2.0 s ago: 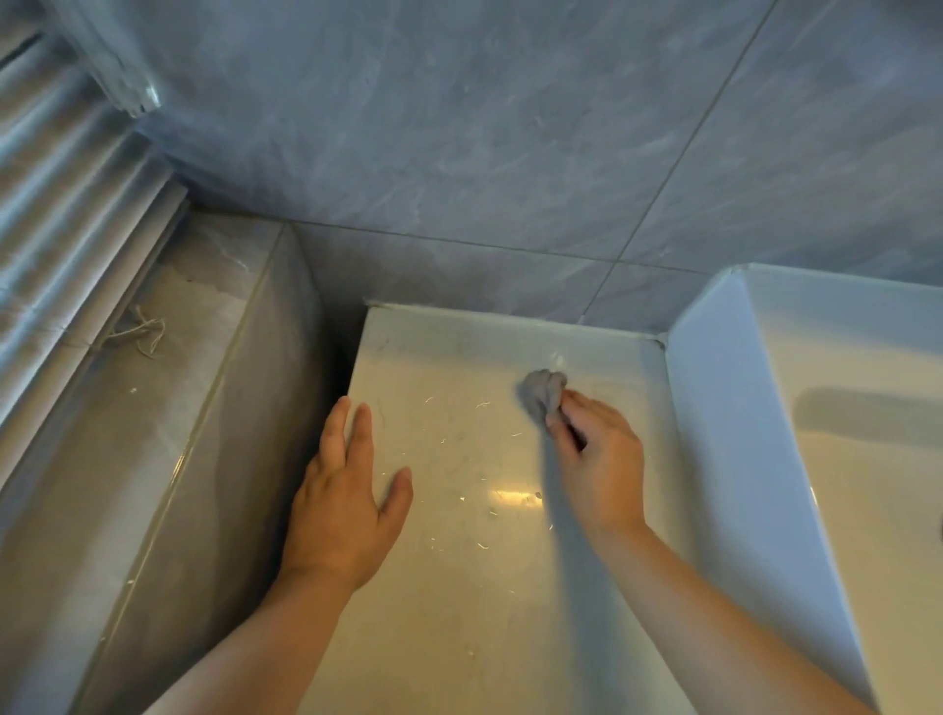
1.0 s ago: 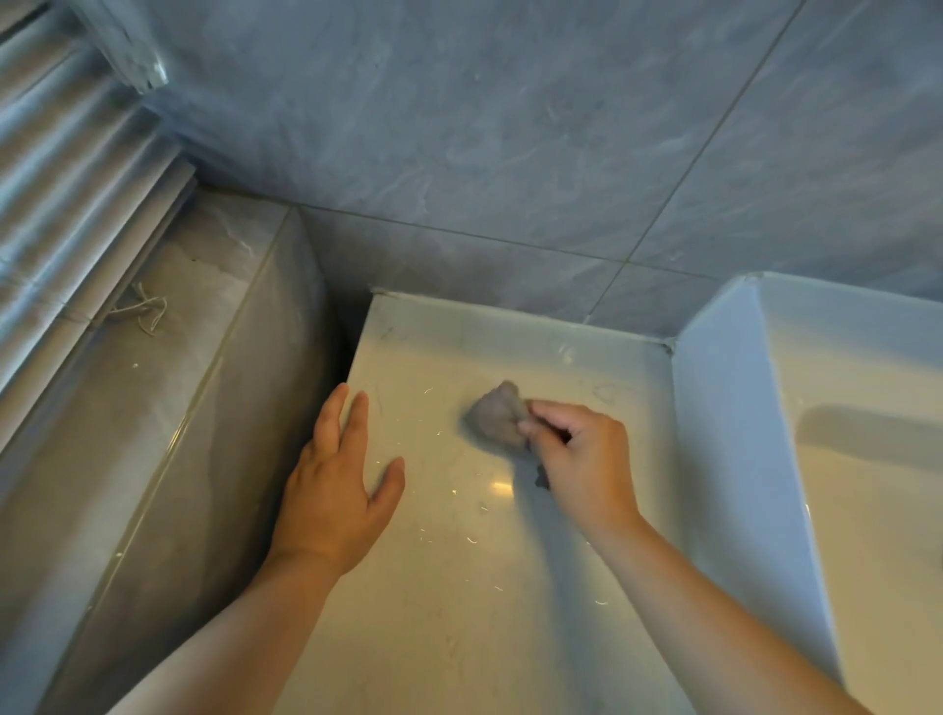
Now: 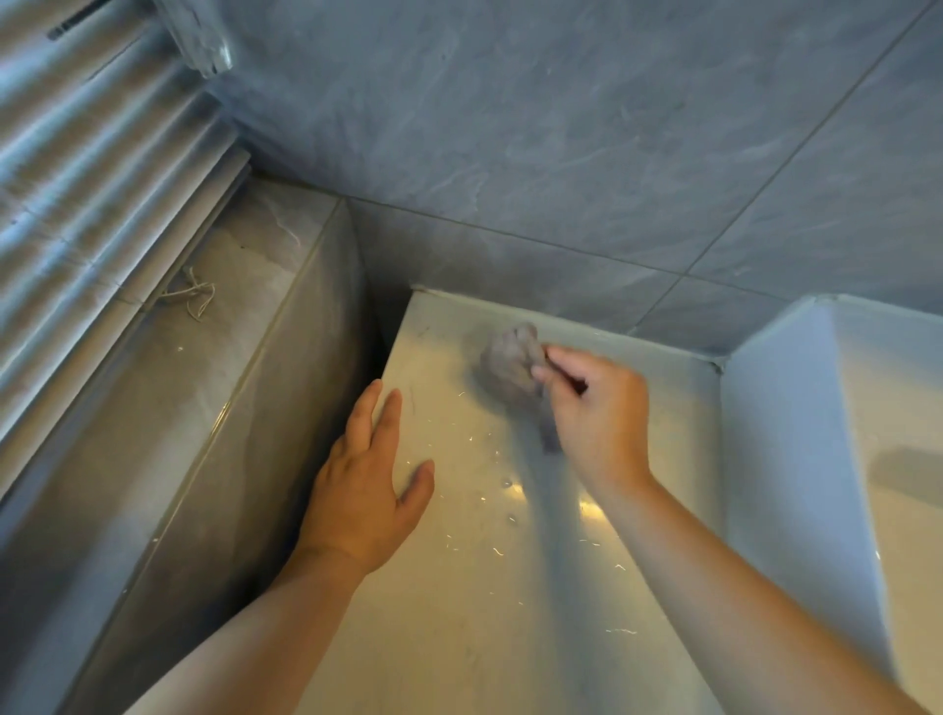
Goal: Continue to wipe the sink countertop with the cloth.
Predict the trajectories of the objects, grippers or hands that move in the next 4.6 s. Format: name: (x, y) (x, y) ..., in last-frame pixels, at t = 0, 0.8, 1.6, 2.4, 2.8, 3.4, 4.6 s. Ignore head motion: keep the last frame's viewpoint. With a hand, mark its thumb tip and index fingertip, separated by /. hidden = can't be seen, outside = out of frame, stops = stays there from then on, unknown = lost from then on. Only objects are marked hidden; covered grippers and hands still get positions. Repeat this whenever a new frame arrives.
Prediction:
small grey cloth: (516, 363) (466, 410) (461, 320) (405, 299) (389, 339) (376, 464) (435, 505)
left hand: (431, 460)/(396, 390) (429, 464)/(391, 393) (399, 507)/(364, 437) (396, 507)/(362, 434) (394, 510)/(359, 432) (356, 604)/(335, 527) (367, 643)/(324, 539)
right hand: (538, 371)/(529, 352) (491, 421)/(476, 410) (479, 331)/(470, 323) (420, 305)/(409, 295) (412, 345)/(397, 334) (410, 468)/(385, 454) (465, 507)/(442, 492)

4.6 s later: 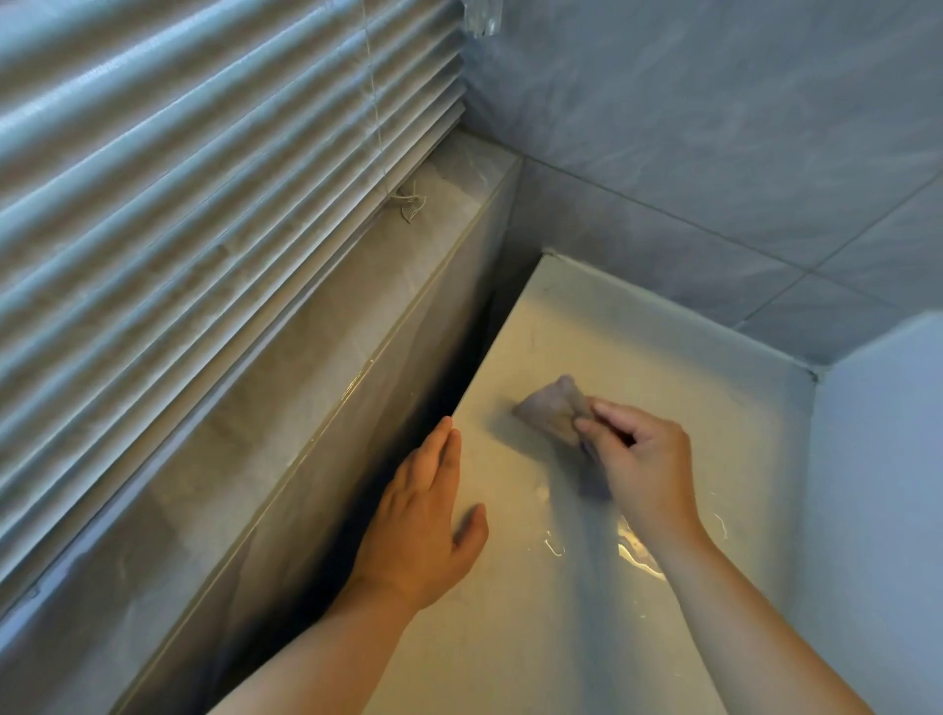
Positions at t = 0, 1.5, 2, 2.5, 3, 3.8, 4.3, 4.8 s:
small grey cloth: (557, 411) (619, 457) (753, 443) (674, 503) (815, 547) (686, 561) (756, 596) (645, 602)
left hand: (480, 507)/(454, 422) (483, 504)/(457, 427) (500, 518)/(457, 426) stops
right hand: (578, 422)/(571, 397) (644, 482)/(629, 468) (779, 462)/(773, 443) (692, 541)/(686, 545) (803, 573)/(868, 543) (697, 593)/(719, 557) (753, 644)/(788, 611) (668, 636)/(697, 594)

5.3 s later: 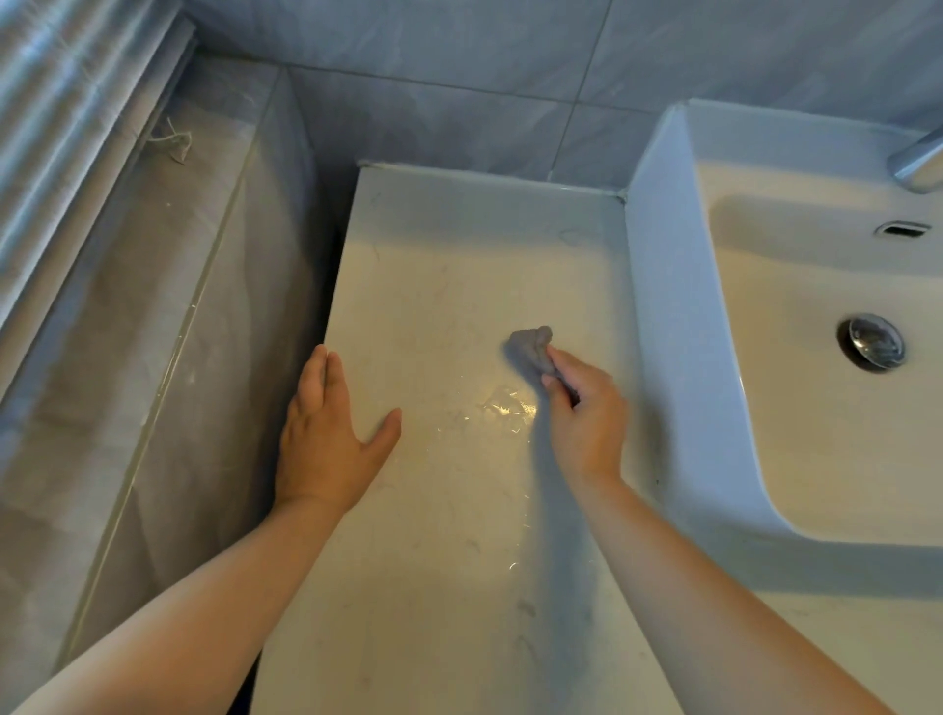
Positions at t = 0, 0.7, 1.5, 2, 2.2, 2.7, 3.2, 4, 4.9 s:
small grey cloth: (533, 351) (510, 333) (456, 364) (407, 391) (399, 430) (366, 317) (342, 451) (300, 470) (422, 391)
left hand: (397, 411)/(330, 351) (363, 500)/(305, 439) (360, 507)/(301, 448) (356, 502)/(299, 449) (344, 502)/(302, 449) (306, 542)/(284, 492) (300, 570)/(285, 520) (287, 595)/(269, 545) (328, 576)/(293, 512)
right hand: (553, 384)/(540, 367) (531, 343)/(525, 311) (480, 369)/(467, 334) (434, 409)/(418, 383) (429, 443)/(409, 421) (382, 323)/(378, 302) (380, 459)/(354, 439) (334, 459)/(306, 456) (433, 361)/(431, 331)

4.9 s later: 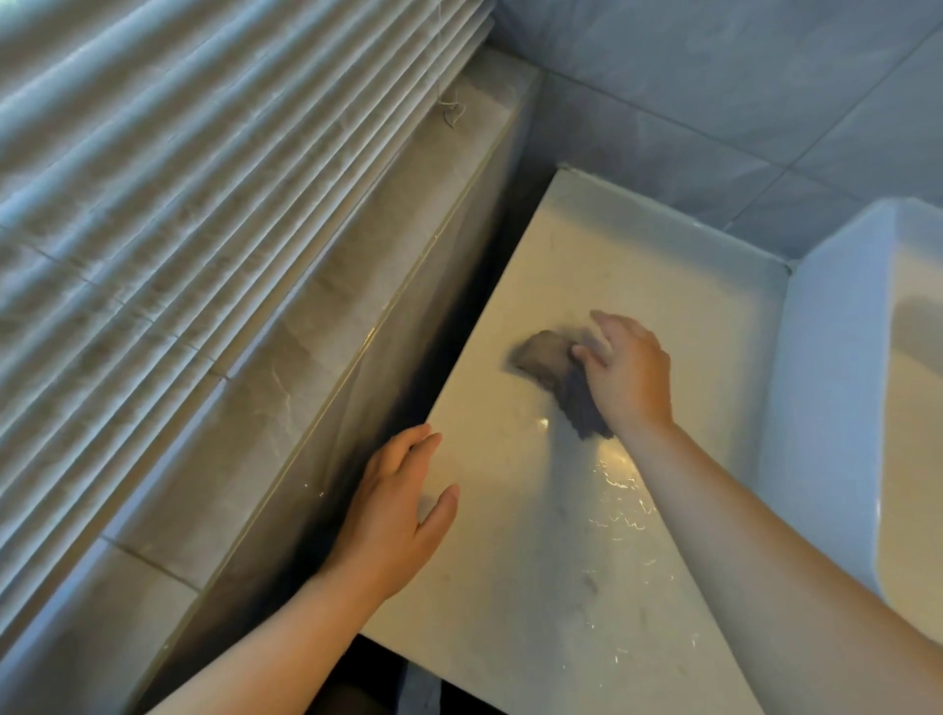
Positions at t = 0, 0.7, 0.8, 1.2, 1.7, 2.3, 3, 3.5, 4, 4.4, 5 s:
small grey cloth: (558, 370) (557, 352) (548, 383) (590, 472) (609, 403) (666, 510) (662, 480) (720, 535) (629, 560) (739, 583) (670, 608)
left hand: (455, 480)/(439, 423) (474, 477)/(451, 425) (477, 481)/(452, 427) (485, 497)/(451, 431) (495, 504)/(451, 433) (544, 546)/(534, 464) (540, 562)/(540, 472) (536, 556)/(543, 471) (533, 559)/(541, 470) (551, 656)/(565, 539) (534, 643)/(533, 546)
right hand: (581, 348)/(585, 323) (568, 378)/(568, 348) (565, 407)/(560, 379) (600, 487)/(590, 457) (632, 425)/(622, 397) (683, 534)/(675, 505) (682, 515)/(684, 486) (739, 569)/(744, 541) (639, 584)/(642, 558) (757, 615)/(766, 586) (675, 642)/(691, 611)

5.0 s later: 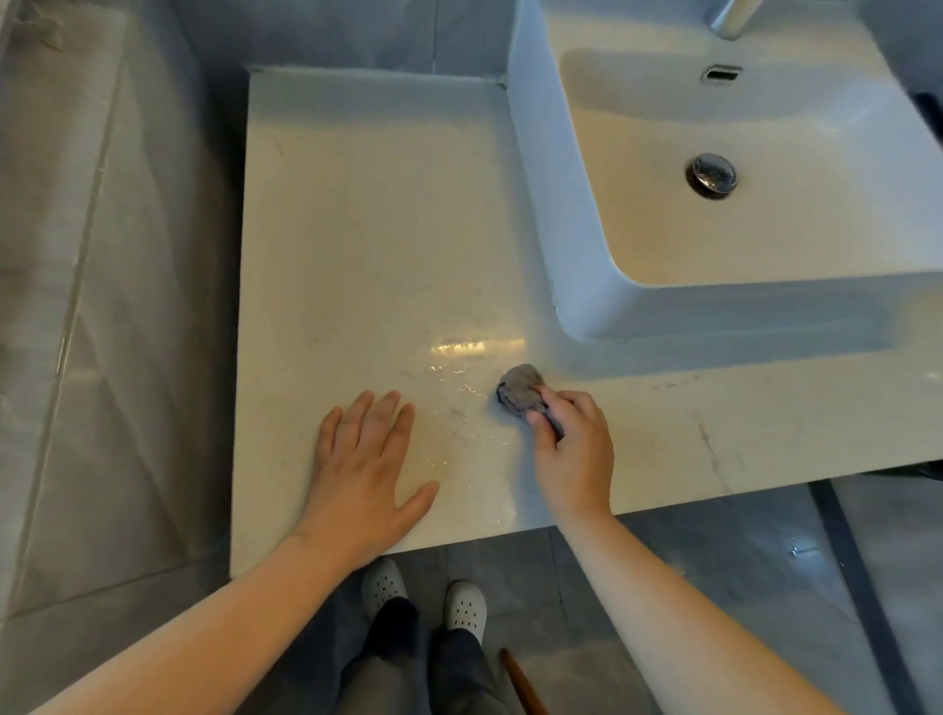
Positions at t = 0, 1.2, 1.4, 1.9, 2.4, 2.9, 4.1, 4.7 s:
small grey cloth: (522, 392) (535, 418) (526, 374) (457, 452) (491, 334) (428, 434) (418, 337) (345, 430)
left hand: (430, 484)/(400, 417) (383, 502)/(370, 438) (365, 521)/(349, 453) (347, 516)/(332, 460) (347, 516)/(335, 458) (349, 519)/(334, 458) (301, 527)/(275, 471) (298, 527)/(267, 472)
right hand: (535, 413)/(538, 385) (546, 435)/(545, 411) (538, 393)/(538, 374) (474, 464)/(467, 438) (504, 353)/(505, 330) (443, 437)/(429, 409) (435, 346)/(424, 324) (370, 437)/(353, 414)

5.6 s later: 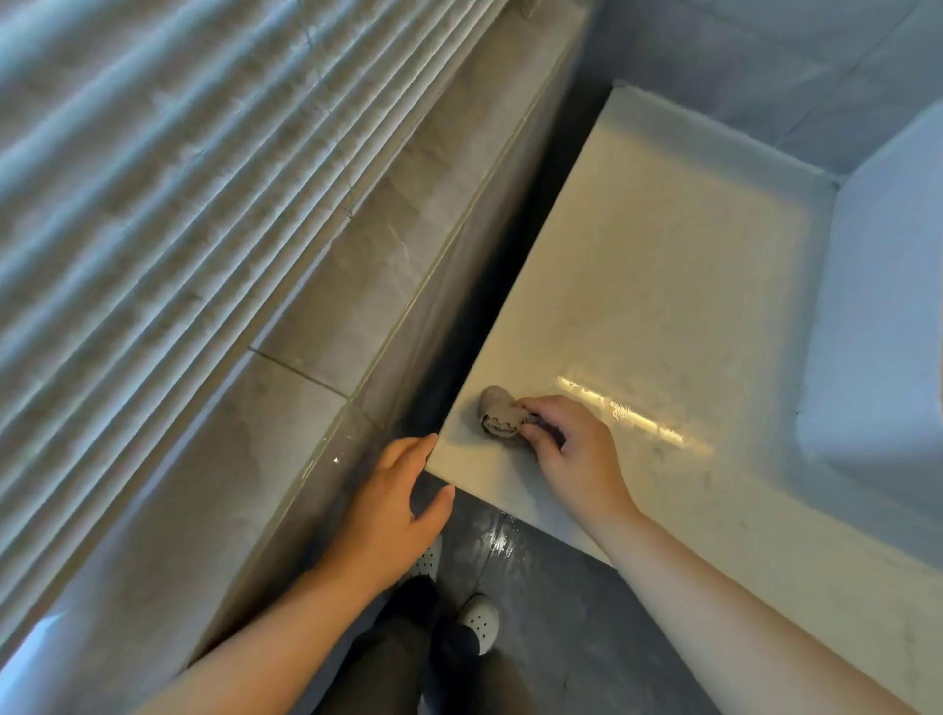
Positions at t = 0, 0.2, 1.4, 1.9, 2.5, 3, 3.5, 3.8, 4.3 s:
small grey cloth: (502, 414) (505, 431) (466, 513) (560, 444) (545, 409) (558, 537) (678, 385) (635, 427) (643, 553)
left hand: (451, 482)/(437, 426) (448, 484)/(438, 427) (382, 575)/(360, 517) (455, 510)/(448, 450) (478, 505)/(475, 435) (480, 509)/(477, 433) (526, 509)/(528, 436) (527, 522)/(521, 440) (524, 532)/(516, 444)
right hand: (526, 427)/(511, 409) (530, 436)/(510, 418) (494, 512)/(472, 495) (585, 452)/(571, 428) (568, 425)/(556, 401) (583, 547)/(565, 520) (700, 398)/(687, 375) (651, 450)/(643, 422) (652, 545)/(648, 514)

